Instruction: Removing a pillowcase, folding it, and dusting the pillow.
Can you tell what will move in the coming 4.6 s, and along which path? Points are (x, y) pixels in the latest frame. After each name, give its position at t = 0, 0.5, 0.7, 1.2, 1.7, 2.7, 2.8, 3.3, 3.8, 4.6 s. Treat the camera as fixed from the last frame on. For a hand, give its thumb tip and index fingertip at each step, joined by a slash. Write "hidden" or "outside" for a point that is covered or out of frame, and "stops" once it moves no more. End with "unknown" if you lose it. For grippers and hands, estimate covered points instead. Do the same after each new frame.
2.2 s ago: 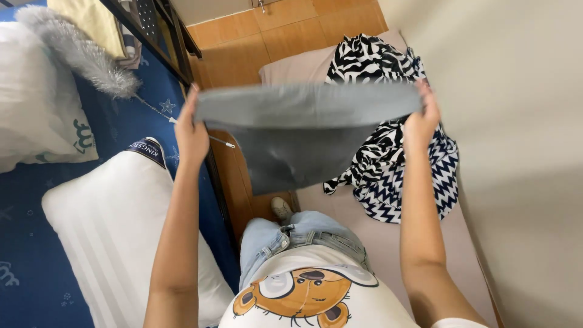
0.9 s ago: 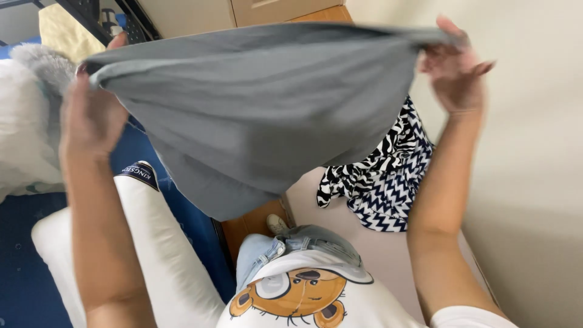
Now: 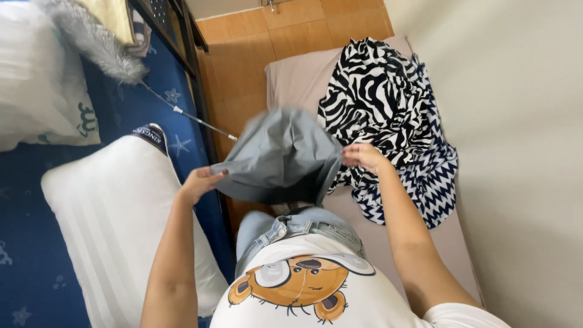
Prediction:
gray pillowcase: (282, 159) (213, 122) (170, 126) (218, 177) (226, 184) (204, 150) (201, 152) (204, 154) (210, 164) (241, 139)
left hand: (224, 175)/(222, 176) (32, 145)/(18, 132) (1, 251)/(12, 226) (164, 266)/(167, 265) (175, 251)/(180, 255) (97, 203)/(107, 203) (91, 205)/(94, 204) (95, 208)/(86, 212) (94, 221)/(93, 231) (105, 196)/(92, 191)
right hand: (345, 152)/(342, 151) (379, 66)/(370, 66) (372, 58)/(325, 65) (265, 125)/(260, 130) (268, 133)/(263, 133) (311, 75)/(316, 89) (310, 75)/(312, 87) (317, 65)/(317, 46) (328, 68)/(328, 71) (388, 21)/outside

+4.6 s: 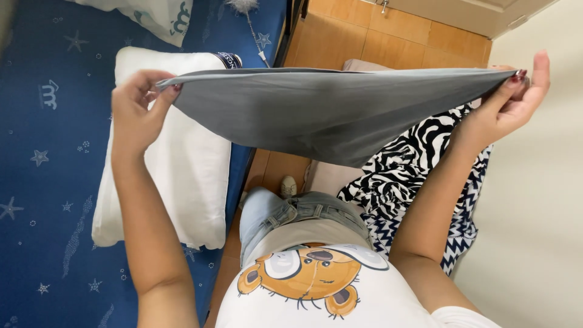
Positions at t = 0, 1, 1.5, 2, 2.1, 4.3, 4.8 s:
gray pillowcase: (323, 108) (247, 155) (209, 149) (174, 137) (163, 148) hidden (127, 155)
left hand: (175, 89)/(167, 78) (236, 7)/outside (176, 30)/(180, 19) (136, 120)/(134, 113) (94, 134)/(99, 127) unknown
right hand: (518, 76)/(544, 58) (311, 6)/outside (202, 36)/(190, 34) (159, 94)/(153, 73) (184, 124)/(168, 100) unknown

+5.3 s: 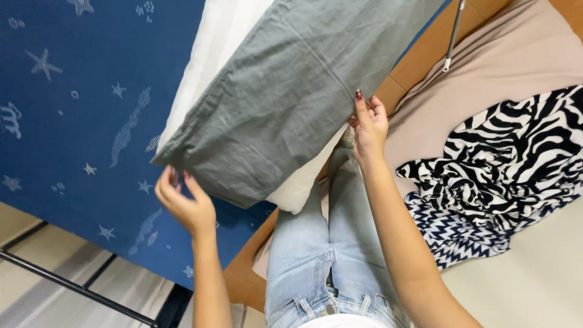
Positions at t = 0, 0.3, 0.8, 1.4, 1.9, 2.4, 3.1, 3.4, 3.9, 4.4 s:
gray pillowcase: (291, 96) (314, 98) (317, 101) (303, 160) hidden (292, 117) (295, 132) (290, 134) (281, 127) (256, 71)
left hand: (190, 173)/(173, 165) (284, 53)/(268, 31) (249, 109)/(251, 94) (162, 178)/(117, 153) unknown
right hand: (361, 98)/(366, 94) (346, 128)/(347, 122) (358, 204)/(360, 189) (468, 178)/(489, 168) unknown

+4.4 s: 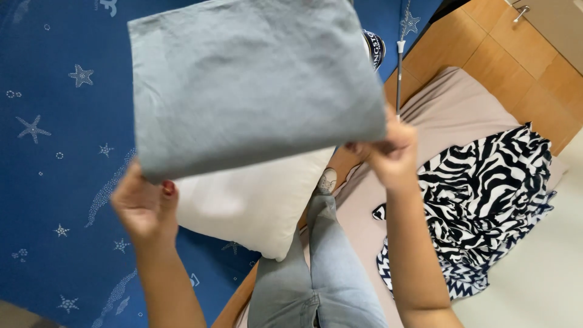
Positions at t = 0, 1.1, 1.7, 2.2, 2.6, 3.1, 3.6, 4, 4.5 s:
gray pillowcase: (255, 87) (289, 167) (413, 89) outside outside outside outside outside outside
fluffy gray duster: (401, 47) (401, 47) (401, 47) (401, 47) (481, 4) outside outside outside outside
left hand: (178, 181)/(175, 166) (232, 198)/(234, 183) (366, 145)/(349, 122) (425, 110)/(402, 92) (429, 89)/(428, 93) (440, 79)/(446, 87) (436, 75)/(442, 81) (432, 73)/(439, 77) (455, 39)/(455, 31)
right hand: (351, 146)/(352, 143) (341, 171)/(333, 157) (428, 137)/(390, 127) (531, 41)/(533, 24) outside outside outside outside (452, 76)/(442, 68)

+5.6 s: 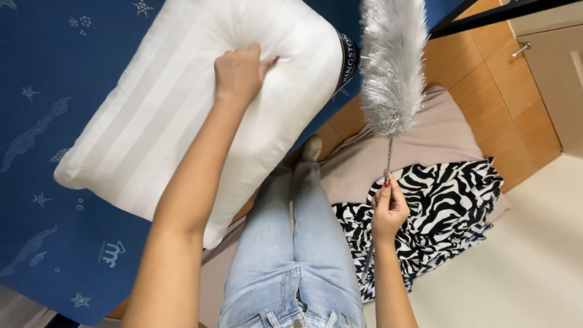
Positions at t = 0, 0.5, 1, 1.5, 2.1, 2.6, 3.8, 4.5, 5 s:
white striped pillow: (205, 109) (195, 102) (193, 121) (193, 121) (219, 116) (236, 118) (206, 143) (198, 148) (211, 152)
fluffy gray duster: (394, 64) (379, 64) (402, 43) (172, 236) (200, 93) (427, 52) (417, 4) (408, 36) (451, 55)
left hand: (275, 58)/(251, 58) (271, 75)/(269, 78) (286, 210)/(280, 208) (194, 232)/(185, 233) (212, 166)/(153, 184) (243, 164)/(182, 185) (225, 173)/(162, 193) (219, 173)/(154, 192) (215, 173)/(151, 193)
right hand: (386, 185)/(386, 173) (386, 179)/(385, 167) (385, 158)/(388, 142) (298, 248)/(272, 240) (327, 213)/(317, 202) (388, 178)/(390, 162) (401, 137)/(397, 117) (393, 183)/(399, 166) (409, 181)/(414, 169)

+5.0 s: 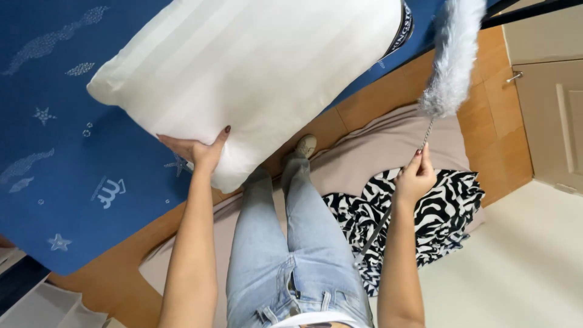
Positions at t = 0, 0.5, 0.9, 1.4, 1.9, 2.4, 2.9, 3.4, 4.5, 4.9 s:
white striped pillow: (251, 68) (232, 72) (232, 57) (243, 39) (243, 39) (247, 41) (260, 39) (272, 30) (326, 64) (297, 49)
fluffy gray duster: (455, 56) (301, 44) (285, 47) (179, 47) (125, 109) (149, 105) (444, 67) (331, 45) (488, 65) (422, 42)
left hand: (227, 128)/(159, 137) (219, 131)/(156, 134) (185, 167)/(209, 151) (191, 190)/(220, 173) (183, 178)/(212, 171) (201, 167)/(219, 163) (224, 132)/(221, 141) (215, 128)/(225, 138) (93, 174)/(95, 185) (114, 104)/(109, 101)
right hand: (416, 151)/(422, 140) (369, 135)/(366, 121) (328, 151)/(323, 132) (299, 158)/(286, 142) (300, 174)/(283, 159) (282, 183)/(264, 162) (395, 120)/(397, 111) (373, 132)/(369, 125) (415, 105)/(412, 97) (386, 94)/(391, 84)

